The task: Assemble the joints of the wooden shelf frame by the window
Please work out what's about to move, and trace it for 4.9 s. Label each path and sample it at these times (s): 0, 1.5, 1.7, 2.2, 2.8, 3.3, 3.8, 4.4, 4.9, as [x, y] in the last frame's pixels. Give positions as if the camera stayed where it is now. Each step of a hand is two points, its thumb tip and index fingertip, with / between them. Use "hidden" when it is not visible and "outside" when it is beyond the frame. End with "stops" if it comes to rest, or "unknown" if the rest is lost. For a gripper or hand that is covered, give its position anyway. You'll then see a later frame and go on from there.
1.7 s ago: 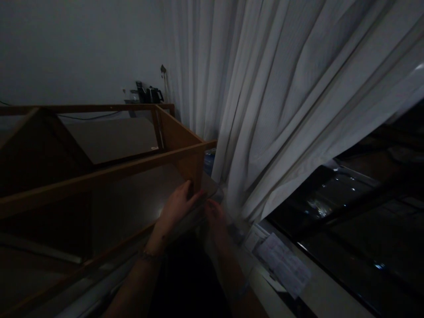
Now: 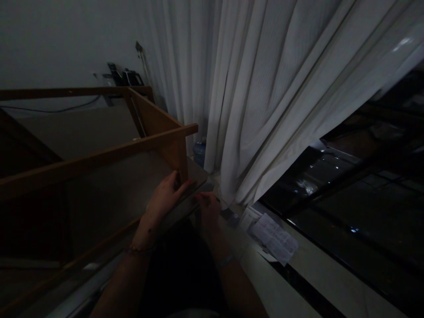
right hand: [198, 194]/[199, 195] [193, 203]/[191, 195] [195, 198]/[192, 197] [200, 191]/[199, 192] [197, 196]/[195, 199] [197, 194]/[189, 202] [197, 193]/[195, 204] [196, 191]/[189, 202] [196, 193]/[193, 202]

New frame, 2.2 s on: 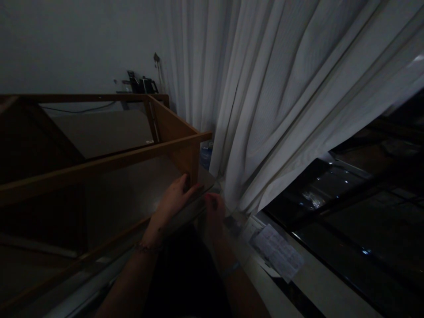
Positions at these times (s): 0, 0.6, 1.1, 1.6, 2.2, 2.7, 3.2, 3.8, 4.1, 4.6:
right hand: [208, 196]/[206, 196] [205, 200]/[202, 204] [205, 198]/[196, 205] [205, 197]/[202, 208] [204, 195]/[196, 206] [204, 198]/[200, 206] [196, 201]/[201, 204] [198, 199]/[202, 202] [201, 197]/[201, 201] [204, 196]/[201, 200]

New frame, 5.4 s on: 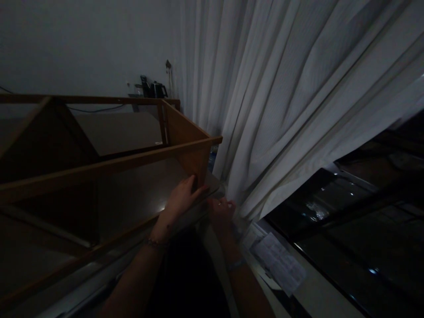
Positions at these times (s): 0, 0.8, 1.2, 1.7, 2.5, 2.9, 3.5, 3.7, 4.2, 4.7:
left hand: [206, 187]/[198, 185] [205, 182]/[195, 179] [182, 188]/[189, 184] [109, 214]/[141, 202] unknown
right hand: [208, 199]/[208, 203] [211, 200]/[202, 212] [202, 199]/[190, 211] unknown

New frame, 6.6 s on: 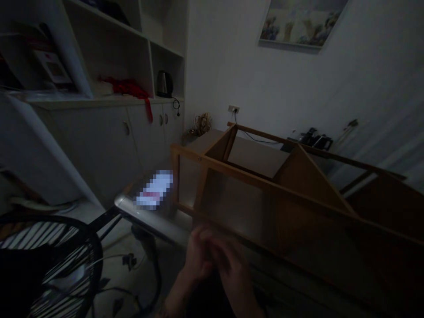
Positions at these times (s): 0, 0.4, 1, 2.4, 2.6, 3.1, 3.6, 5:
left hand: [212, 265]/[211, 232] [289, 281]/[292, 283] outside outside outside outside/[411, 306] outside outside
right hand: [214, 249]/[208, 242] [301, 291]/[295, 291] outside outside outside outside outside outside

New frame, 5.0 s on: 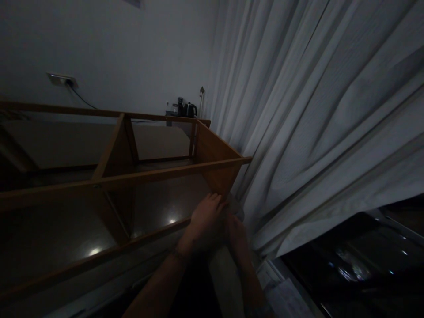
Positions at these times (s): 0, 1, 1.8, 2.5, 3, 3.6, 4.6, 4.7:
right hand: [229, 213]/[221, 222] [230, 212]/[224, 222] [228, 216]/[226, 212] [231, 218]/[228, 220] [228, 219]/[224, 215] [228, 221]/[230, 214] [228, 218]/[227, 216] [228, 220]/[227, 218]

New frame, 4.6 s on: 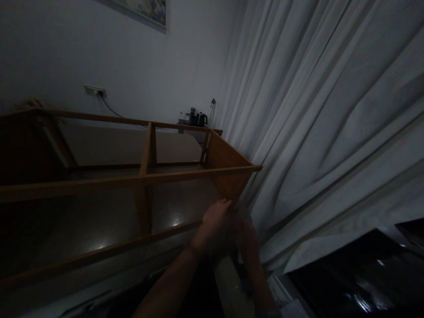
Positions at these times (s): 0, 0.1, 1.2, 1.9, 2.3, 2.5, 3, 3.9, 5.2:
right hand: [238, 222]/[237, 220] [238, 224]/[236, 222] [242, 229]/[234, 222] [237, 225]/[234, 225] [241, 218]/[239, 213] [239, 220]/[239, 215] [242, 218]/[243, 211] [243, 216]/[241, 212] [240, 227]/[232, 221]

